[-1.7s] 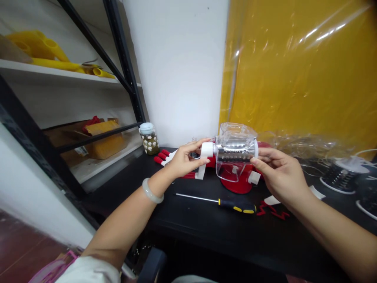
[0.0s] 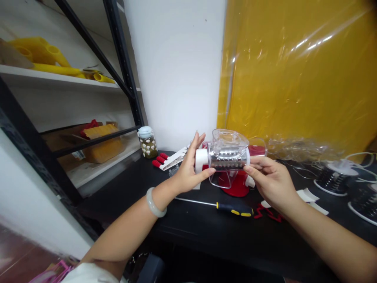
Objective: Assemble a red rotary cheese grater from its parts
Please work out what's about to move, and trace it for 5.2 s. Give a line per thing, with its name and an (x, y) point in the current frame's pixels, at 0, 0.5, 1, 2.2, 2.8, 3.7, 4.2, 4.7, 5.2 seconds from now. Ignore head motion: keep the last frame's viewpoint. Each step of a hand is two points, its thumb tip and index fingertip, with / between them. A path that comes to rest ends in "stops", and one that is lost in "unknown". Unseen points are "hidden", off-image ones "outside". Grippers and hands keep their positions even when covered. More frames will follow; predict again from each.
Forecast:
clear grater housing with steel drum: (228, 156) (226, 157) (225, 158) (240, 160) (244, 156) (238, 156) (235, 154) (242, 135) (242, 140)
white crank handle with red grip: (199, 167) (199, 171) (198, 173) (209, 169) (210, 169) (207, 168) (203, 181) (210, 150) (217, 152)
left hand: (214, 173)/(199, 134) (216, 172)/(203, 138) (213, 167)/(203, 138) (224, 182)/(210, 137) (216, 168)/(212, 151) (212, 166)/(208, 149) (211, 157)/(208, 156) (216, 142)/(215, 130) (223, 142)/(227, 133)
right hand: (244, 168)/(244, 162) (240, 164)/(242, 159) (241, 162)/(246, 161) (250, 160)/(260, 134) (255, 153)/(265, 135) (259, 153)/(262, 132) (254, 159)/(266, 129) (261, 143)/(277, 112) (256, 147)/(272, 124)

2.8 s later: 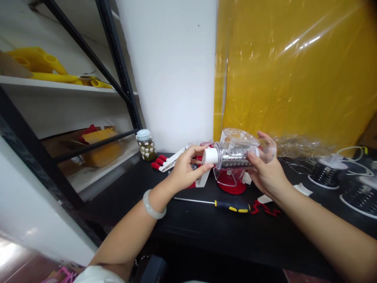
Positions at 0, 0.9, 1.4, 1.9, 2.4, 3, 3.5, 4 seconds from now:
clear grater housing with steel drum: (237, 155) (232, 155) (229, 153) (235, 135) (236, 140) (234, 143) stops
white crank handle with red grip: (206, 168) (203, 168) (200, 180) (206, 150) (214, 152) (215, 157) stops
left hand: (212, 167)/(208, 151) (208, 166)/(204, 149) (206, 157)/(205, 156) (211, 143)/(210, 131) (219, 142)/(222, 133) (219, 146)/(223, 142) (218, 148)/(220, 137) (219, 173)/(221, 150)
right hand: (247, 152)/(257, 134) (251, 151)/(254, 131) (247, 158)/(257, 129) (252, 142)/(266, 113) (249, 146)/(263, 124) (245, 146)/(259, 124) (232, 167)/(238, 143) (231, 170)/(230, 156)

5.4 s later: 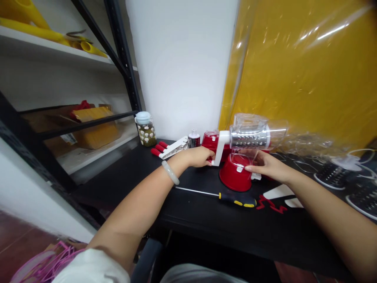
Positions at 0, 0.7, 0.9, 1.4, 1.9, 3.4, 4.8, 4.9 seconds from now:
clear grater housing with steel drum: (249, 138) (249, 137) (247, 137) (241, 135) (242, 135) (232, 116) (241, 129) (241, 130)
white crank handle with red grip: (220, 149) (220, 149) (219, 149) (219, 147) (220, 147) (210, 131) (216, 140) (216, 141)
left hand: (210, 165)/(213, 164) (213, 163)/(211, 164) (212, 164)/(210, 164) (226, 151)/(226, 137) (227, 147)/(225, 135) (217, 127)/(211, 124) (223, 138)/(219, 133) (223, 138)/(219, 134)
right hand: (244, 167)/(239, 153) (245, 167)/(239, 155) (245, 167)/(239, 153) (242, 164)/(238, 148) (245, 167)/(241, 148) (241, 165)/(238, 149) (255, 176)/(248, 161) (255, 176)/(250, 163)

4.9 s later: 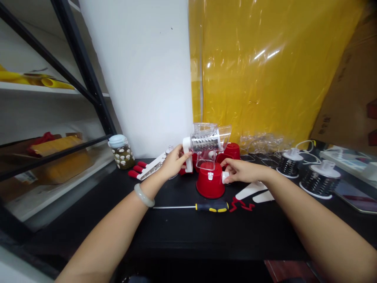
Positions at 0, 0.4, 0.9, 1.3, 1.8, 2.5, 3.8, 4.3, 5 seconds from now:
white crank handle with red grip: (188, 156) (190, 156) (193, 160) (193, 160) (193, 160) (192, 163) (181, 135) (184, 136) (184, 146)
left hand: (192, 153)/(190, 148) (194, 154)/(192, 149) (198, 158)/(195, 150) (197, 158)/(195, 151) (198, 159)/(195, 150) (194, 186)/(194, 175) (169, 128)/(170, 123) (172, 127)/(177, 118) (178, 145)/(183, 139)
right hand: (224, 183)/(221, 170) (222, 180)/(221, 172) (222, 180)/(221, 172) (222, 183)/(220, 173) (214, 171)/(212, 155) (211, 170)/(212, 155) stops

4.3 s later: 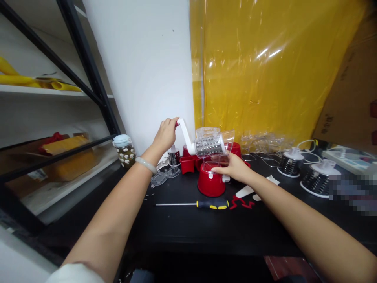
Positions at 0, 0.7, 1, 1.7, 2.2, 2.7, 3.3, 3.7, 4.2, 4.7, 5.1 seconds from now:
white crank handle with red grip: (186, 135) (186, 145) (187, 151) (187, 157) (190, 162) (191, 161) stops
left hand: (174, 127)/(178, 119) (179, 145)/(185, 138) (180, 155)/(185, 151) (178, 166)/(180, 160) (181, 178)/(185, 167) (198, 166)/(199, 156) (198, 164)/(197, 150) (197, 162)/(195, 152) (198, 162)/(193, 156) (199, 163)/(195, 153) (198, 162)/(194, 151)

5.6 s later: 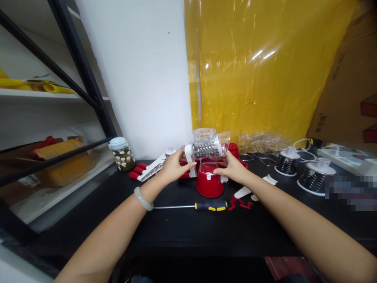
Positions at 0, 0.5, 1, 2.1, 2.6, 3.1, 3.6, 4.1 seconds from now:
right hand: (211, 172)/(214, 151) (230, 154)/(221, 143) (232, 153)/(222, 143) (228, 154)/(220, 144) (226, 156)/(219, 145) (226, 156)/(219, 145) (212, 168)/(216, 147) (209, 170)/(210, 154)

